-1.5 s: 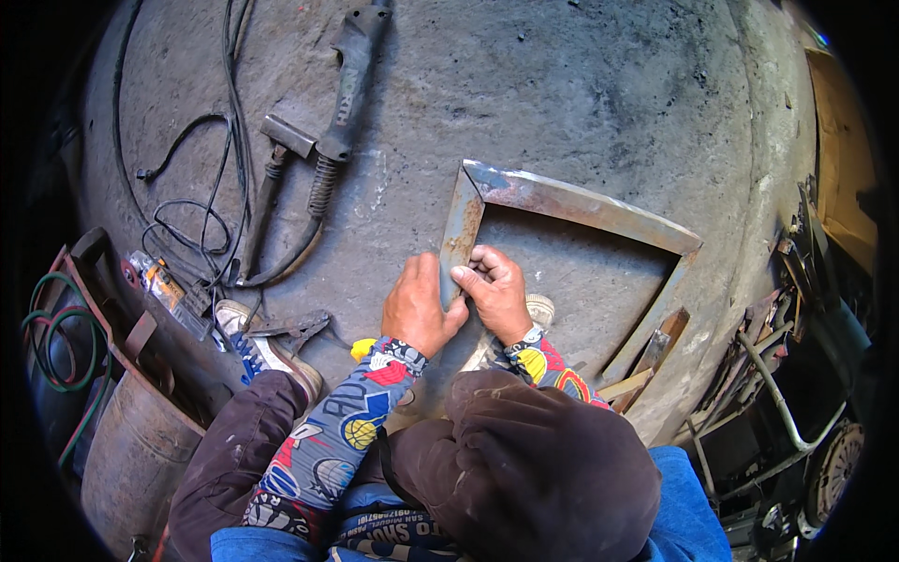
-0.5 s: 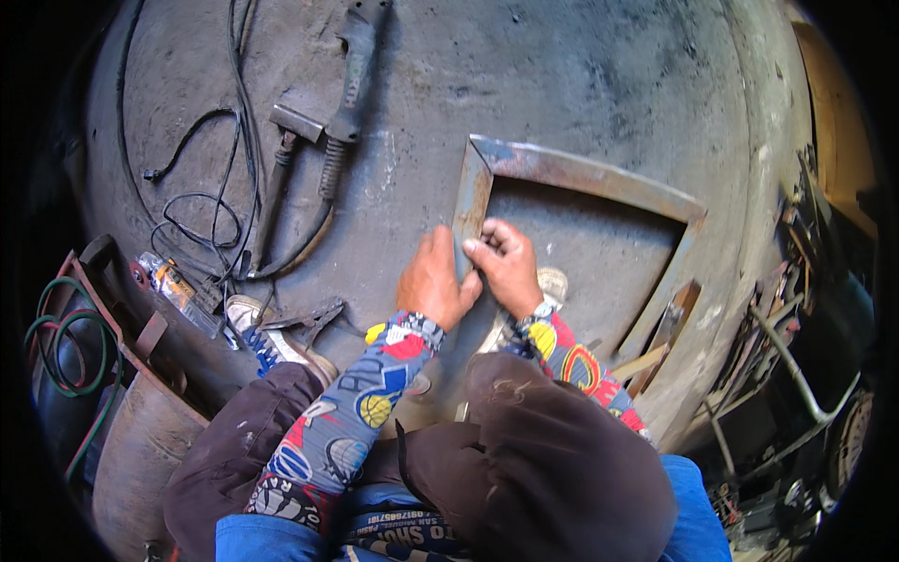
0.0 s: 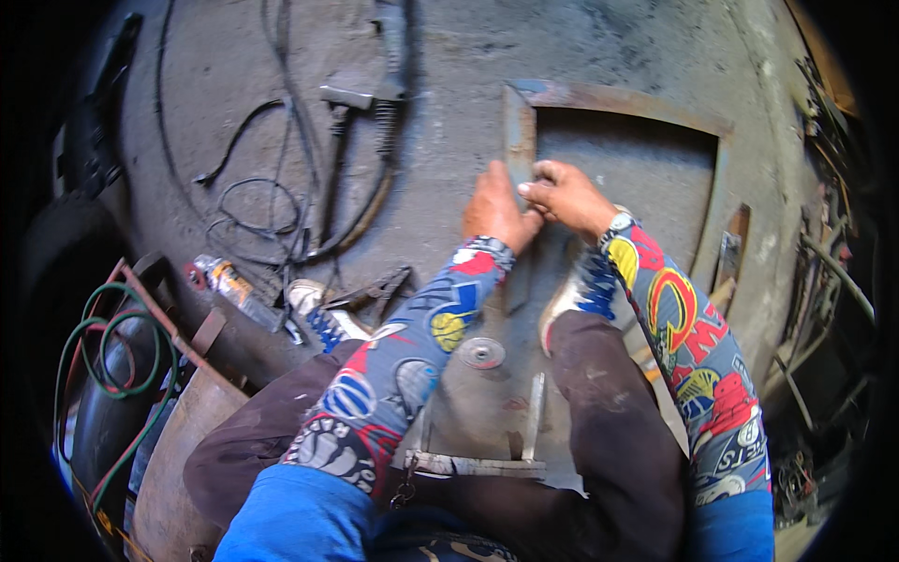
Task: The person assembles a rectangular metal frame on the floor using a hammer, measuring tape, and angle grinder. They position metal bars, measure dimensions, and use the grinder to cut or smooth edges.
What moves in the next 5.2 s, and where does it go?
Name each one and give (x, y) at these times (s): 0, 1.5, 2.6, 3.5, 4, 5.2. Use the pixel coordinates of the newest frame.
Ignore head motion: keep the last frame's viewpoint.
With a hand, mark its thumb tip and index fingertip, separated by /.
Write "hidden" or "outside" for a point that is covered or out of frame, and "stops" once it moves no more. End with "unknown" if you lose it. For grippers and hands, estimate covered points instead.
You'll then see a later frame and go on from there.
welding ground clamp with cable: (377, 292) (377, 292) (359, 189) (402, 16) (451, 35) (451, 35)
grey MIG welding torch: (392, 49) (392, 49) (392, 49) (392, 49) (392, 26) (220, 190)
left hand: (534, 210)/(502, 179) (393, 310)/(356, 275) (372, 237)/(363, 211) (432, 55)/(394, 54) (383, 98)/(348, 85) (271, 150)/(243, 157)

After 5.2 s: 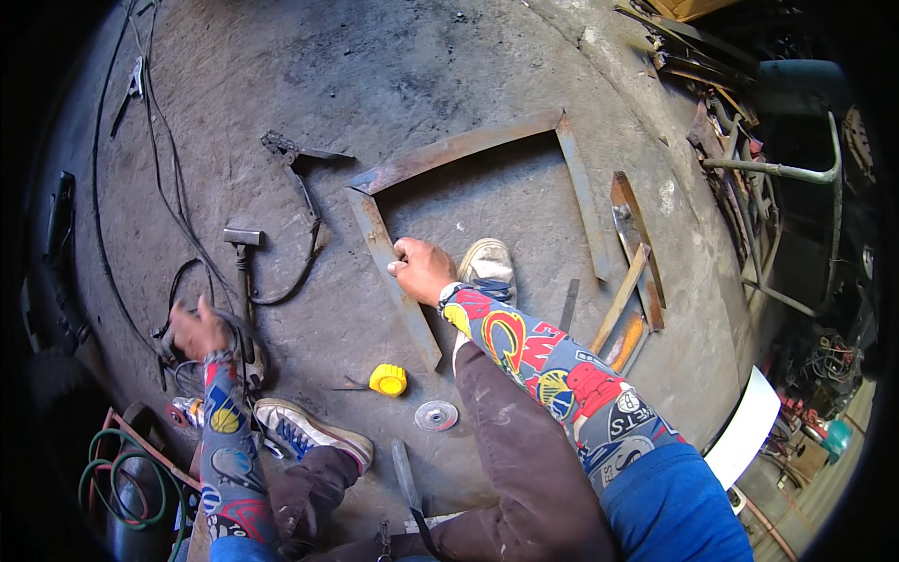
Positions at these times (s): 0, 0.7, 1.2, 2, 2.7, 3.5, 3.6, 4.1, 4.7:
welding ground clamp with cable: (298, 159) (292, 156) (257, 137) (264, 125) (524, 102) (397, 116) (371, 129) (381, 151) (373, 148)
left hand: (205, 296)/(185, 306) (307, 220)/(299, 215) (190, 160)/(205, 190) (241, 137)/(236, 163) (207, 64)/(215, 83) (269, 277)/(259, 278) (328, 284)/(321, 294) (425, 298)/(387, 299) (410, 300)/(390, 287)
right hand: (390, 266)/(400, 254) (393, 266)/(399, 257) (394, 264)/(403, 257) (398, 268)/(411, 254) (519, 45)/(522, 44) (384, 130)/(420, 76) (364, 147)/(395, 90) (372, 118)/(384, 96) (396, 282)/(404, 266)

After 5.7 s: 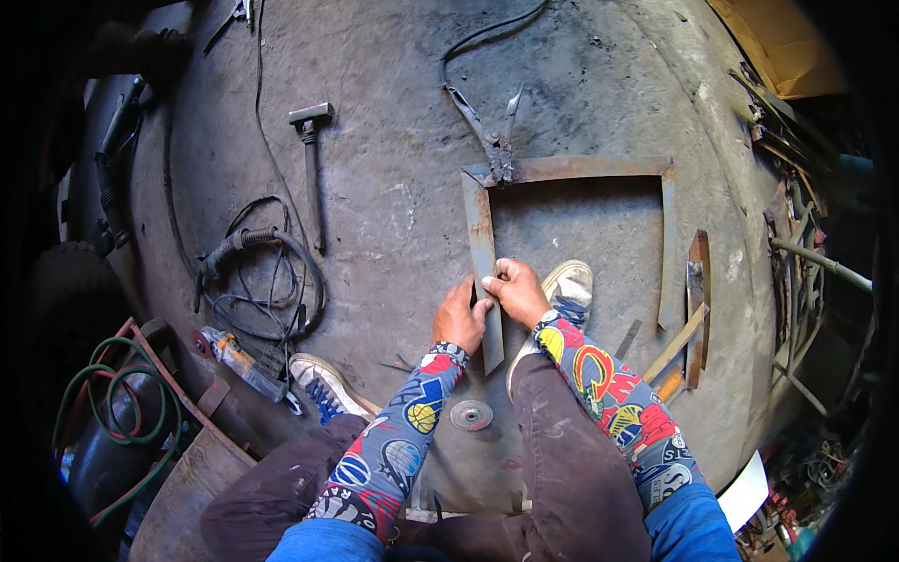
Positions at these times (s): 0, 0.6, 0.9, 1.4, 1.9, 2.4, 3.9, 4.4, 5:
left hand: (488, 302)/(471, 278) (487, 300)/(470, 277) (483, 297)/(474, 275) (483, 296)/(471, 276) (486, 296)/(476, 276) (484, 294)/(472, 273) (267, 366)/(266, 380) (256, 361)/(262, 381) (259, 368)/(260, 390)

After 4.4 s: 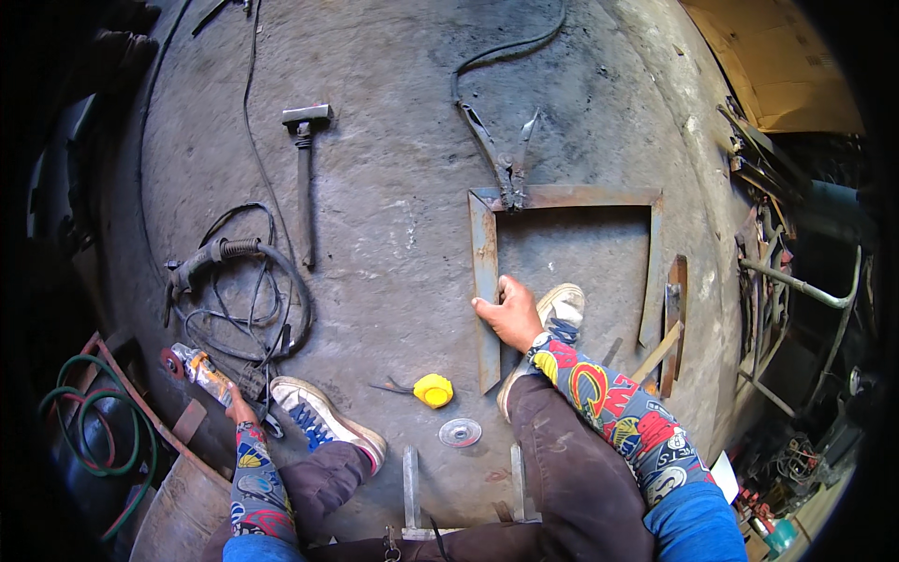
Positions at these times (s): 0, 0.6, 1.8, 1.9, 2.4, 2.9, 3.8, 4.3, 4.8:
right hand: (474, 300)/(488, 297) (474, 310)/(487, 303) (474, 298)/(486, 293) (473, 298)/(485, 291) (475, 298)/(488, 294) (474, 296)/(489, 293) (480, 300)/(495, 295) (479, 298)/(494, 290) (473, 295)/(502, 274)

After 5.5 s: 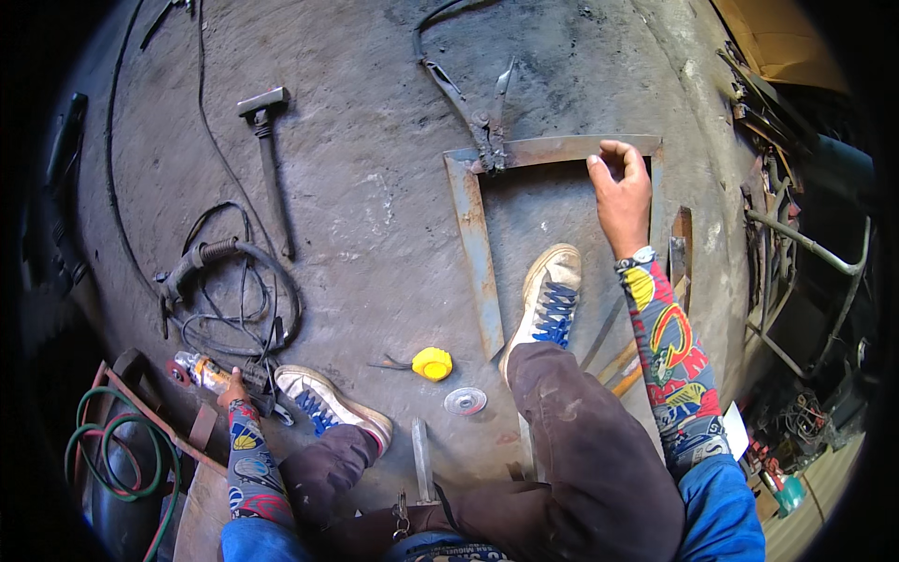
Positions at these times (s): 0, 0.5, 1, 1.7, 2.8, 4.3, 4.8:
welding ground clamp with cable: (485, 129) (485, 129) (479, 143) (500, 38) stops
yellow and grey corded angle grinder: (209, 377) (203, 369) (258, 267) (319, 325) (327, 541) (513, 254) (503, 264)
left hand: (236, 368)/(228, 391) (232, 372)/(221, 380) (289, 308)/(260, 298) (363, 353)/(325, 351) (372, 560)/(334, 499) (675, 313)/(570, 304) (625, 263)/(570, 277)
right hand: (593, 159)/(604, 148) (545, 85)/(566, 80) (431, 100)/(475, 48) (416, 36)/(409, 34) (419, 36)/(408, 29) (510, 296)/(505, 280) (485, 264)/(499, 268)

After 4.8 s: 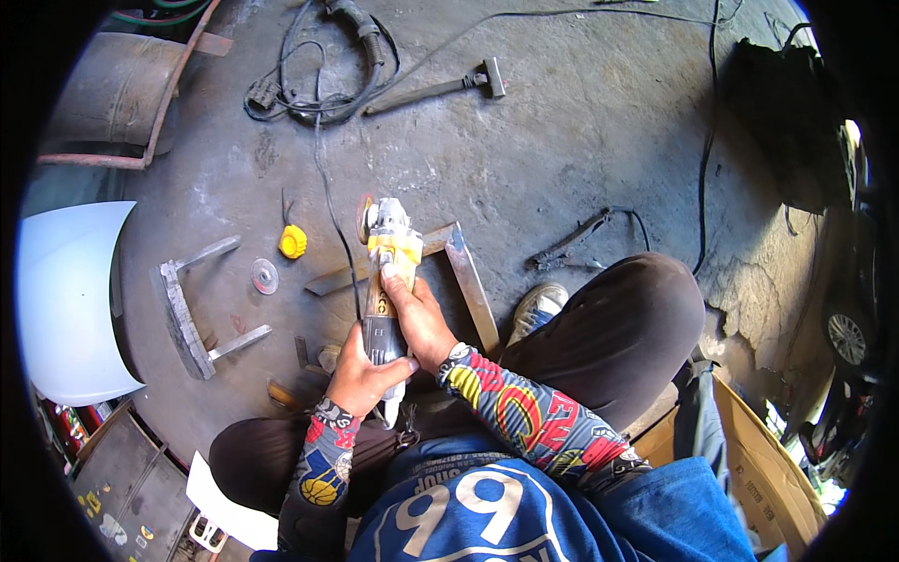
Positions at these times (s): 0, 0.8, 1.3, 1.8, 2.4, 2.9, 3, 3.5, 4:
yellow and grey corded angle grinder: (389, 281) (410, 260) (502, 236) (472, 292) (442, 289) (505, 334) (505, 335) (467, 320) (481, 358)
dark extension socket block: (263, 94) (263, 94) (263, 94) (170, 144) (253, 226) stops
left hand: (411, 363)/(392, 329) (418, 359)/(381, 316) (316, 251)/(298, 227) unknown
right hand: (387, 269)/(385, 278) (383, 274)/(395, 261) (545, 228)/(476, 183) (515, 303)/(471, 235) (447, 300)/(442, 239) (514, 350)/(512, 297) (514, 350)/(512, 297) (469, 335)/(468, 276) (486, 381)/(487, 314)

